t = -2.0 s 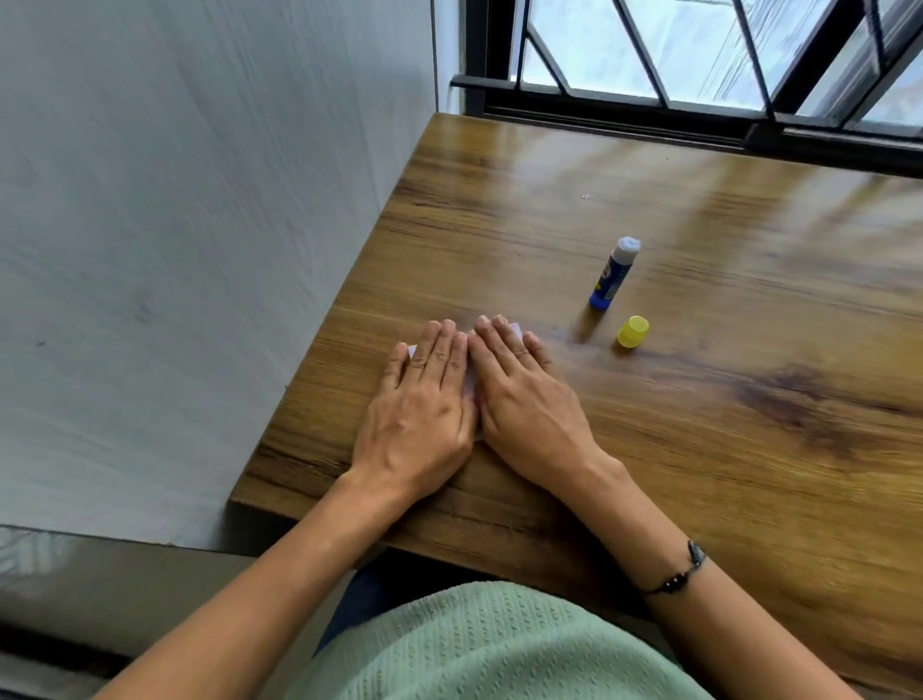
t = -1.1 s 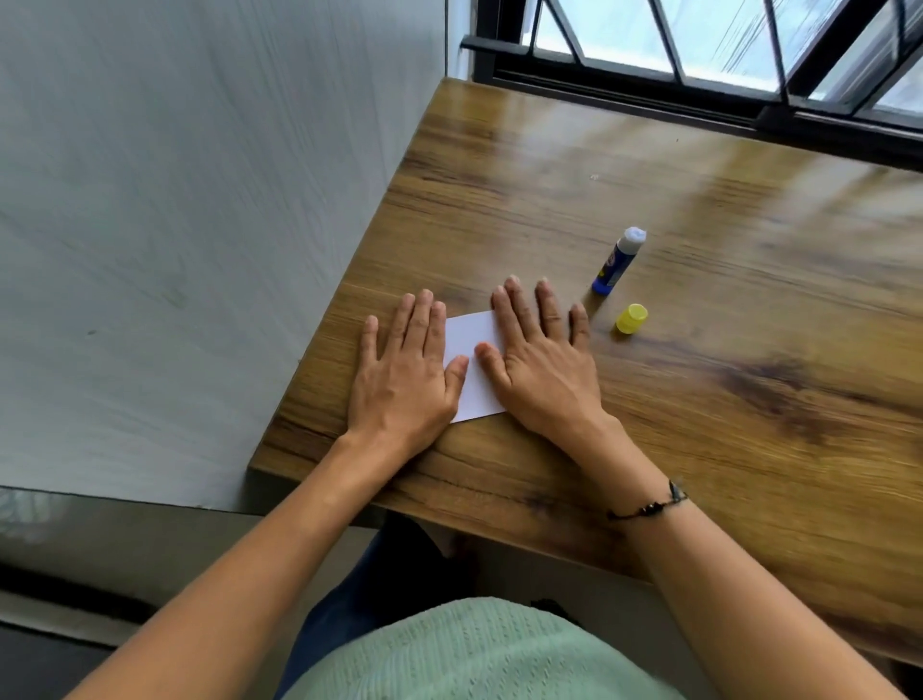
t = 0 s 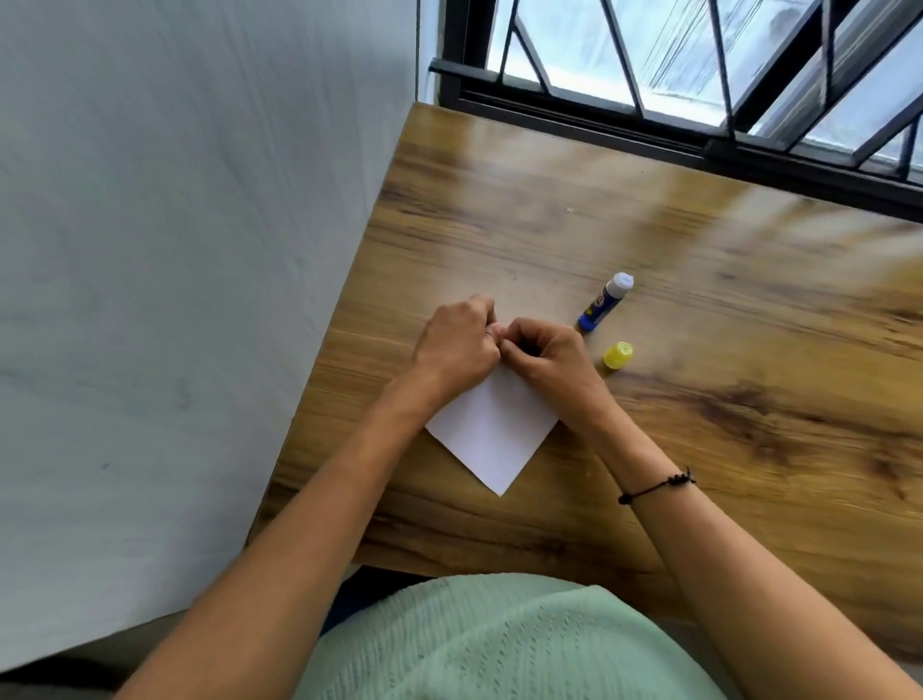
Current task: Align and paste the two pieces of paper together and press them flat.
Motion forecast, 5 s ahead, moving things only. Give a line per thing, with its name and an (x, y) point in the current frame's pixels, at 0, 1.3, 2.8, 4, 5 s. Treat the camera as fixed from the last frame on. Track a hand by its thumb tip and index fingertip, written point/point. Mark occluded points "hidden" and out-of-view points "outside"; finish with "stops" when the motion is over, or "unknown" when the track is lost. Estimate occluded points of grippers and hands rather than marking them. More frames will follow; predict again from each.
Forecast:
white paper square (two sheets pasted together): (495, 420) (494, 383) (505, 395) (475, 350) (489, 348)
left hand: (496, 318)/(488, 322) (509, 303)/(498, 327) (488, 295)/(486, 294) (451, 267)/(452, 272) (484, 263)/(482, 274)
right hand: (491, 336)/(498, 358) (530, 322)/(554, 353) (528, 318)/(542, 344) (522, 325)/(518, 338) (520, 325)/(522, 340)

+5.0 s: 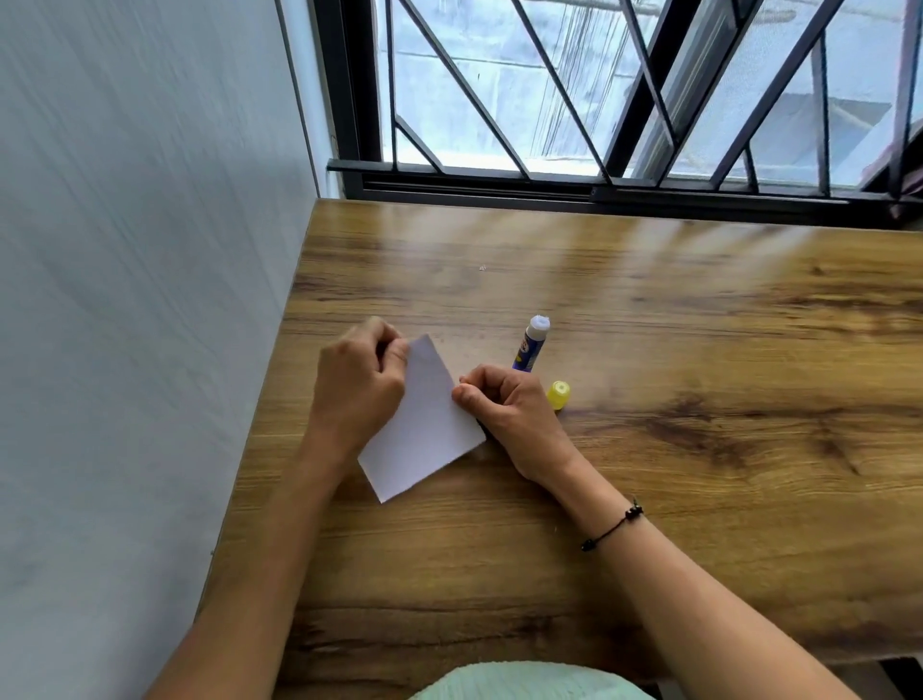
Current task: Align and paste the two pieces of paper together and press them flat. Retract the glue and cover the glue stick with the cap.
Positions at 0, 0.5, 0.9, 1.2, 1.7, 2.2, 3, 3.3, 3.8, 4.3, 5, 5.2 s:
white paper square (two sheets pasted together): (418, 419) (406, 418) (415, 457) (451, 480) (406, 434) (421, 452) stops
blue glue stick: (529, 346) (529, 346) (529, 346) (529, 346) (529, 346) (529, 346) (529, 346) (529, 346) (546, 336) stops
left hand: (400, 333)/(401, 344) (352, 349)/(355, 351) (457, 383)/(458, 379) (458, 381)/(454, 382) (350, 363)/(355, 370) (414, 437)/(405, 370) (415, 437)/(394, 381) (532, 374)/(509, 317) (569, 336)/(569, 330) stops
right hand: (451, 387)/(455, 402) (460, 378)/(460, 390) (455, 386)/(462, 407) (460, 371)/(457, 397) (461, 378)/(462, 383) (438, 452)/(424, 409) (450, 457)/(456, 405) (560, 398)/(568, 359) (583, 376)/(549, 398) (559, 358)/(531, 400) (561, 357)/(518, 374) (552, 361)/(526, 363)

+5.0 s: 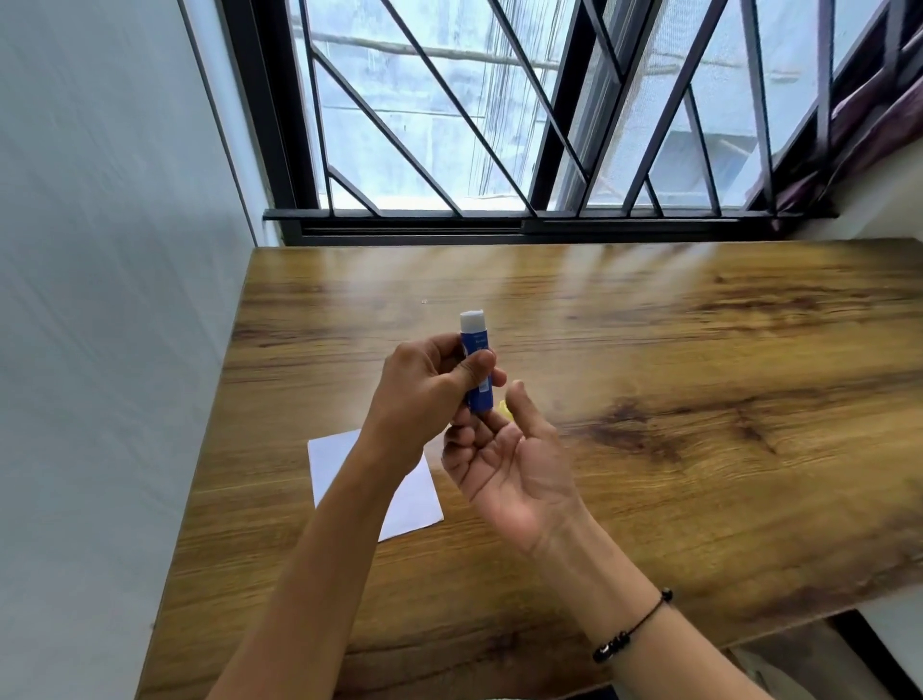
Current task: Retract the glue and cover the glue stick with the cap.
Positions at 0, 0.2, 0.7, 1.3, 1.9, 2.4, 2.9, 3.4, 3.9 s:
right hand: (498, 375)/(459, 395) (491, 380)/(467, 384) (500, 383)/(467, 393) (485, 384)/(461, 378) (480, 388)/(464, 365) (484, 376)/(455, 372) (488, 377)/(456, 381) (490, 379)/(458, 386) (483, 384)/(454, 390)

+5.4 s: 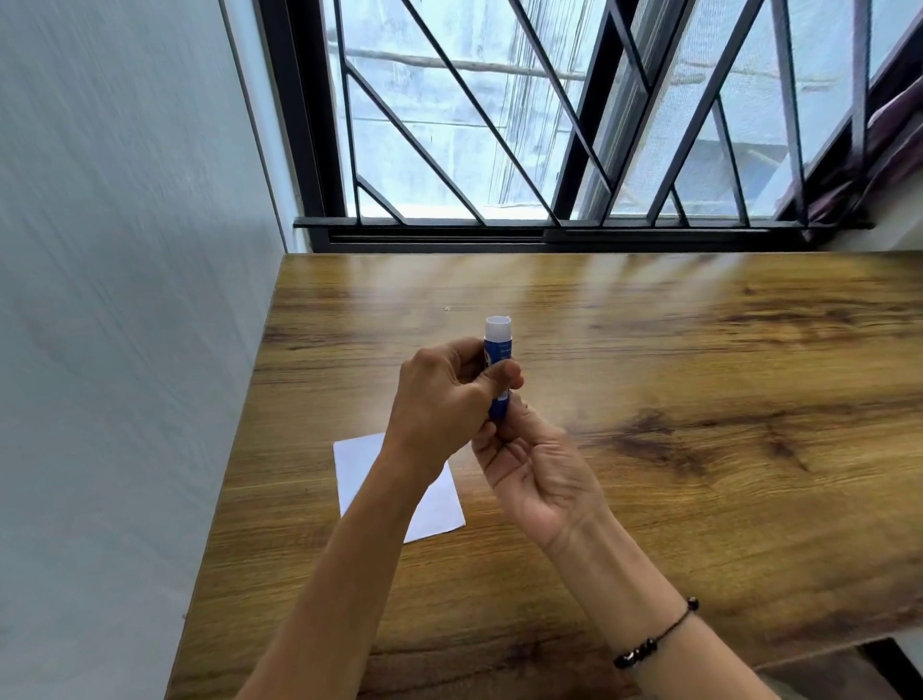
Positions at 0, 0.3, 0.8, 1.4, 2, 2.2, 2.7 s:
blue glue stick: (498, 369) (470, 368) (456, 391) (463, 385) (455, 398) (461, 402) (478, 412)
yellow glue stick cap: hidden hidden (527, 423) (510, 370) (493, 386) (497, 390) (506, 376)
left hand: (518, 360)/(518, 358) (485, 358)/(491, 361) (470, 389)/(468, 375) (482, 378)/(489, 374) (476, 399)/(486, 405) (476, 405)/(485, 409) (509, 416)/(503, 405)
right hand: (503, 390)/(483, 382) (505, 399)/(492, 394) (516, 427)/(500, 399) (500, 376)/(502, 351) (479, 396)/(479, 373) (478, 392)/(488, 382) (472, 370)/(522, 396)

